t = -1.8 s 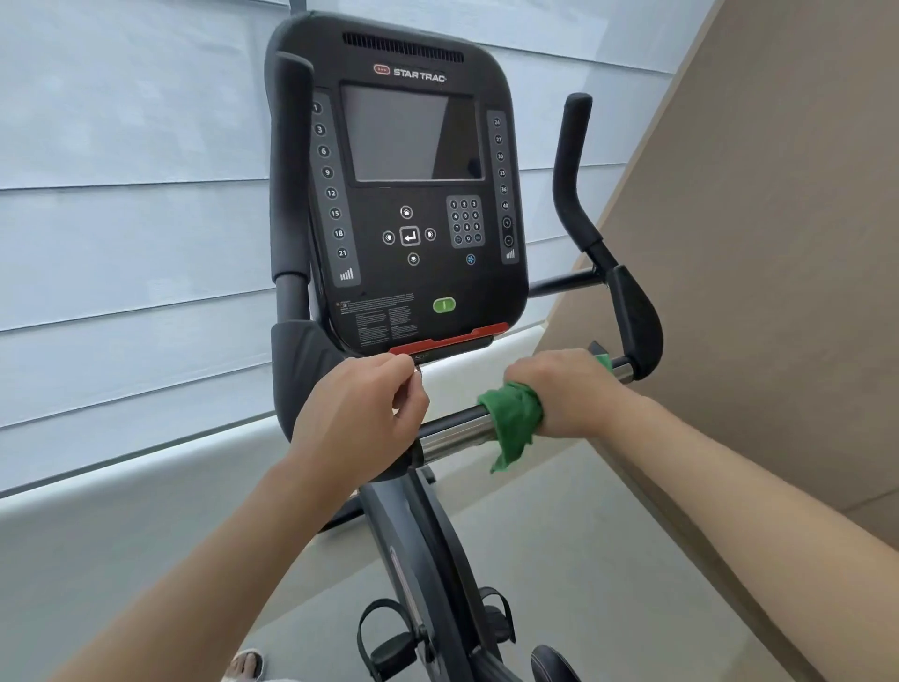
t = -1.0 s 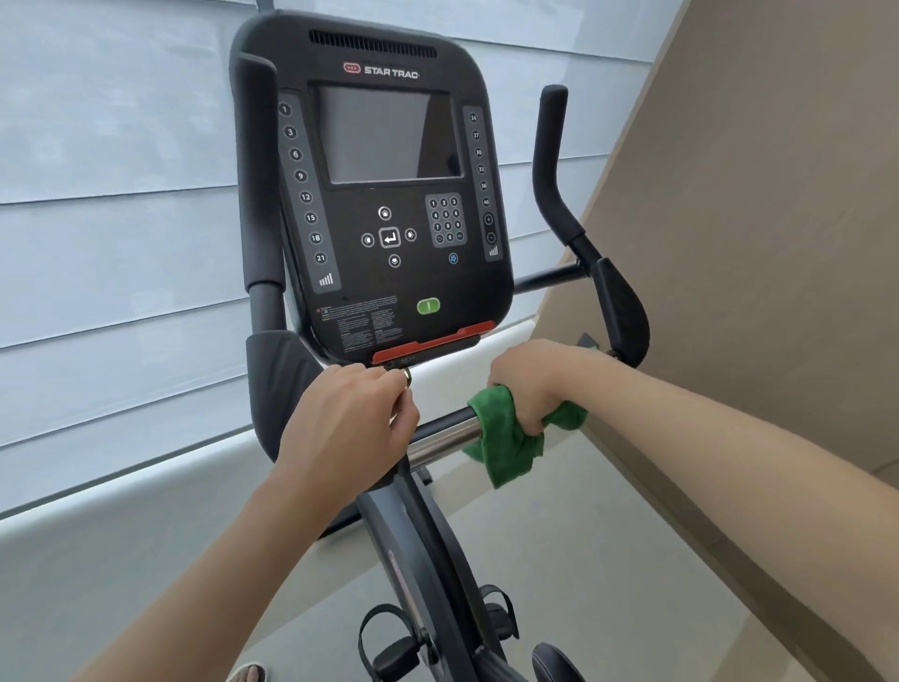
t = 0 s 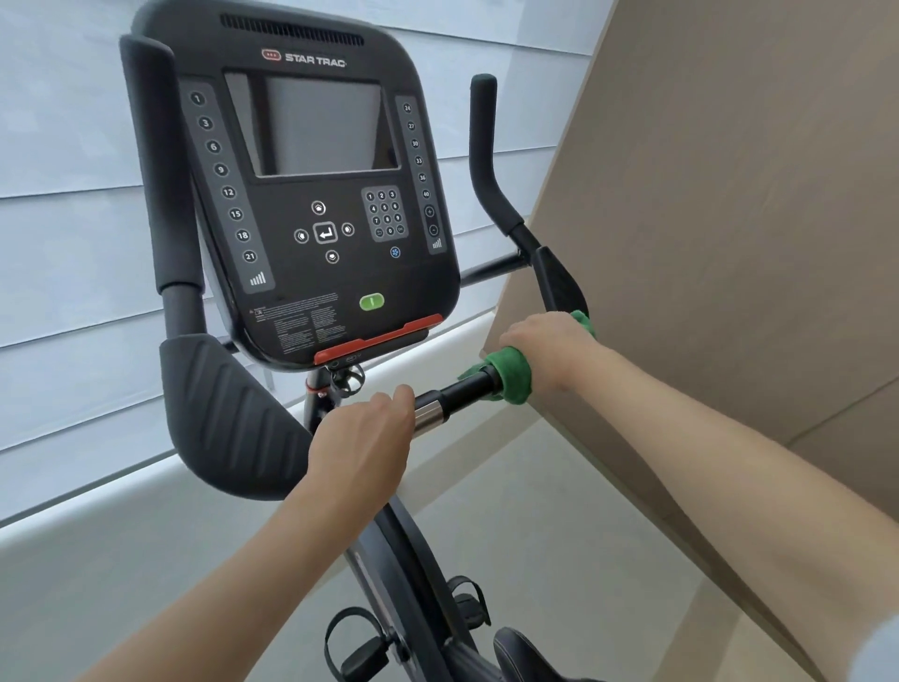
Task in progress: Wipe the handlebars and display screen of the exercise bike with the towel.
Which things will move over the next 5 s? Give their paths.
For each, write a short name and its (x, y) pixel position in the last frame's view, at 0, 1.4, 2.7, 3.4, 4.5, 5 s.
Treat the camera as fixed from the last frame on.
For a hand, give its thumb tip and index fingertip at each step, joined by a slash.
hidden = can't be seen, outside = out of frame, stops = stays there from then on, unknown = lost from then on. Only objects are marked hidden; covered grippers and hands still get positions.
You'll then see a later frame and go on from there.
green towel: (511, 373) (440, 407) (336, 460) outside outside outside
left hand: (386, 430)/(391, 418) (376, 447)/(392, 401) (252, 490)/(271, 462) outside outside outside
right hand: (523, 379)/(522, 364) (439, 415)/(445, 375) (347, 459)/(337, 415) outside outside outside

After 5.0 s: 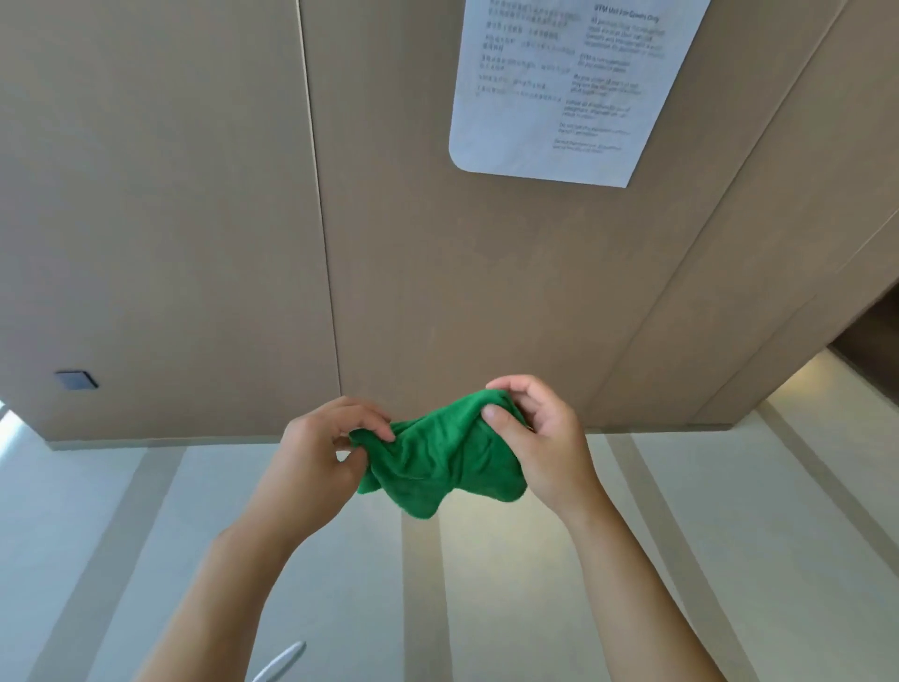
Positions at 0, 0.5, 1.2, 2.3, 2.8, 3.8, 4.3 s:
green towel: (442, 453) (381, 363) (312, 273) outside outside outside outside
left hand: (346, 454)/(390, 443) (339, 334)/(350, 323) (270, 279)/(277, 263) outside outside outside outside
right hand: (488, 411)/(490, 394) (365, 327)/(374, 307) (319, 244)/(311, 231) outside outside outside outside

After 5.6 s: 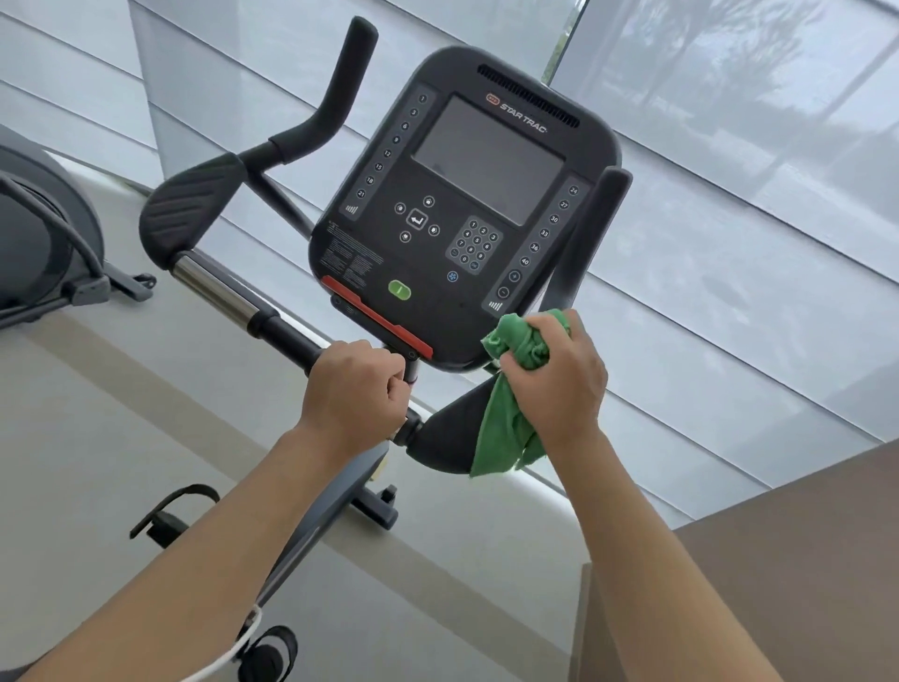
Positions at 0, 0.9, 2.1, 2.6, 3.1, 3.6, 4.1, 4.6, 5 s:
green towel: (508, 394) (469, 368) (472, 426) (433, 416) (547, 432) (634, 258) (587, 229) (578, 228) (608, 211)
left hand: (393, 372)/(382, 393) (388, 375)/(381, 394) (382, 377)/(378, 394) (380, 378)/(377, 393) (433, 347)/(448, 364) (527, 333)/(541, 329) (529, 344)/(530, 346) stops
right hand: (513, 354)/(525, 332) (465, 385)/(477, 383) (447, 352)/(464, 386) (425, 412)/(444, 419) (550, 421)/(551, 398) (641, 233)/(645, 215) (578, 191)/(596, 186) (584, 189)/(599, 181) (589, 200)/(580, 188)

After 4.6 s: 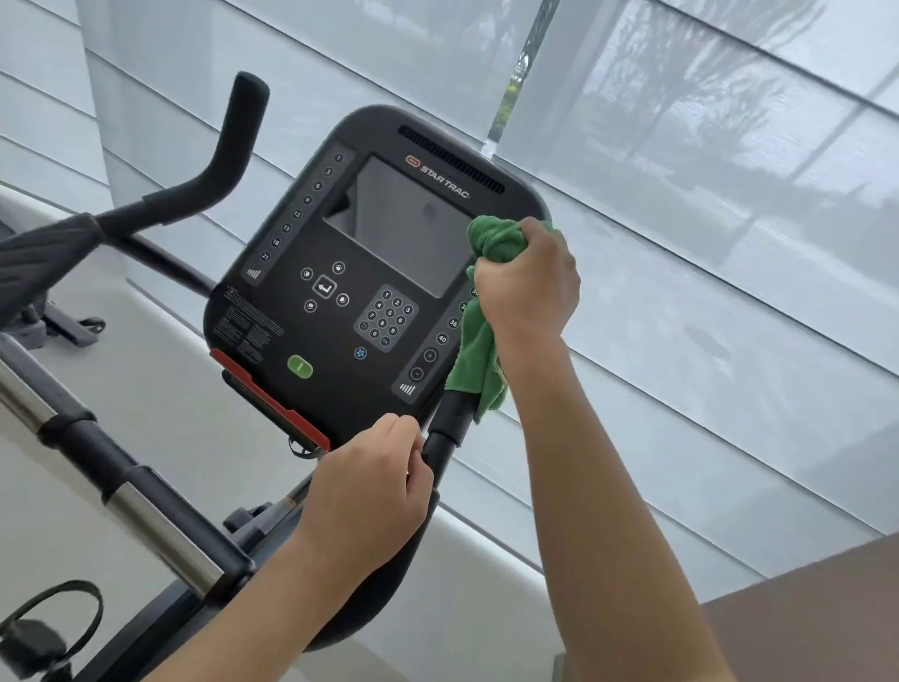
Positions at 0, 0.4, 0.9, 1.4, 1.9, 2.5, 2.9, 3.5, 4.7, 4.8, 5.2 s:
green towel: (483, 309) (513, 294) (493, 292) (465, 427) (488, 374) (438, 500) (448, 386) (466, 489) (479, 394) (504, 352) (501, 341)
left hand: (409, 454)/(411, 462) (411, 452)/(413, 463) (411, 457)/(412, 466) (410, 459)/(407, 469) (394, 468)/(388, 490) (375, 469)/(377, 489) (374, 459)/(384, 477) (386, 460)/(399, 453) (449, 410)/(460, 394) (448, 411)/(460, 403) (449, 411)/(459, 408)
right hand: (489, 265)/(504, 257) (490, 281)/(479, 266) (481, 313)/(518, 235) (479, 425)/(469, 369) (487, 378)/(513, 323) (447, 501)/(428, 472) (446, 399)/(447, 376) (472, 480)/(464, 454) (484, 398)/(499, 356) (501, 363)/(533, 320) (511, 352)/(499, 325)

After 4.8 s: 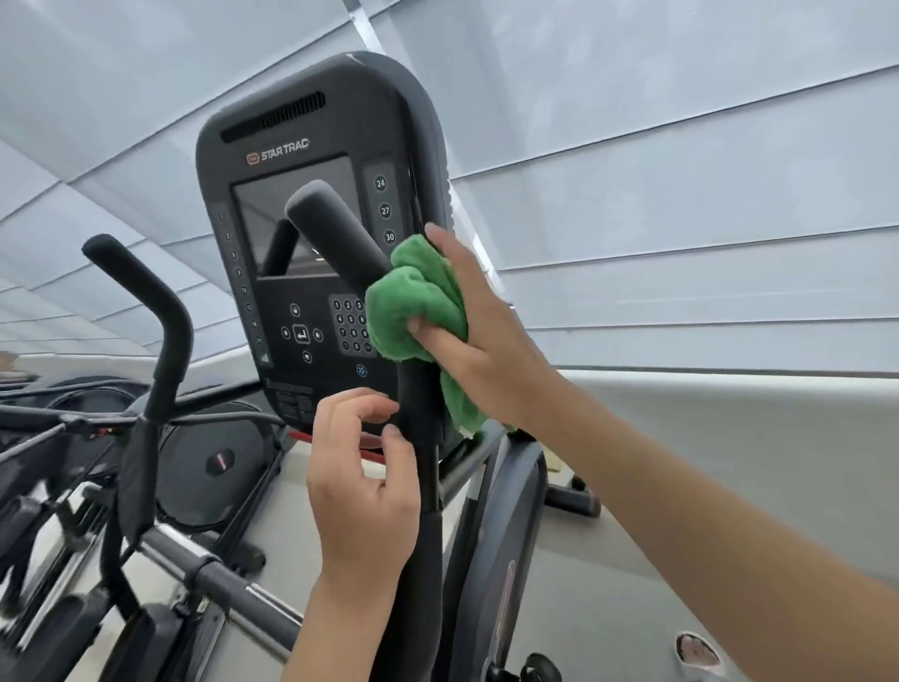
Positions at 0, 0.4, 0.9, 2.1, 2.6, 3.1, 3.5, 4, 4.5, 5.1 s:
green towel: (417, 307) (392, 305) (444, 456) (412, 313) (319, 442) (364, 355) (362, 498) (366, 470) (309, 260) (393, 469)
left hand: (386, 427)/(395, 408) (383, 429)/(392, 418) (383, 443)/(385, 432) (378, 478)/(381, 499) (365, 514)/(369, 563) (345, 520)/(372, 547) (342, 542)/(367, 587) (335, 596)/(359, 627) stops
right hand: (420, 323)/(428, 236) (412, 309)/(379, 288) (455, 473)/(427, 443) (372, 392)/(392, 390) (279, 442)/(312, 418) (332, 372)/(372, 369) (345, 491)/(389, 501) (346, 479)/(379, 446) (307, 314)/(347, 290) (340, 517)/(396, 521)

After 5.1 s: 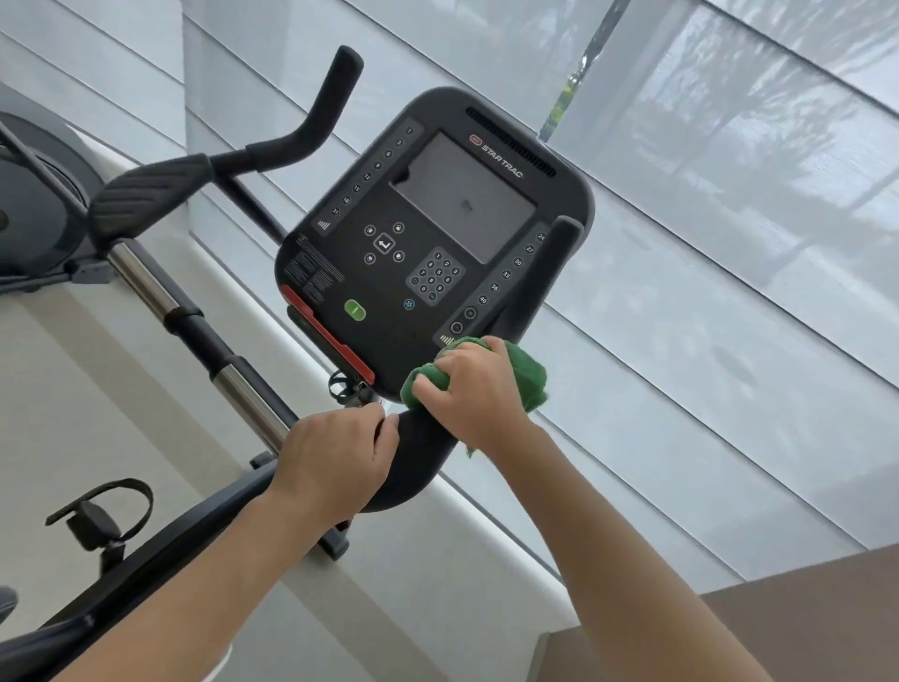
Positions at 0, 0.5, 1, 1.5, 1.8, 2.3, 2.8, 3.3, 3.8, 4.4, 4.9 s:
green towel: (492, 373) (470, 415) (443, 392) (420, 448) (411, 482) (429, 506) (505, 492) (511, 350) (551, 346) (498, 380) (503, 410)
left hand: (390, 414)/(371, 446) (379, 412)/(361, 446) (383, 408)/(369, 446) (367, 452)/(383, 425) (352, 468)/(376, 417) (401, 523)/(430, 476) (390, 527)/(405, 472) (417, 495)/(406, 468) (489, 416)/(489, 382) (484, 406)/(492, 387) (484, 403)/(489, 382)
right hand: (426, 372)/(450, 402) (487, 397)/(490, 431) (429, 394)/(435, 386) (420, 455)/(420, 425) (407, 489)/(412, 452) (427, 506)/(422, 470) (507, 467)/(504, 440) (495, 369)/(498, 347) (555, 341)/(562, 318) (504, 386)/(513, 359) (515, 420)/(515, 388)

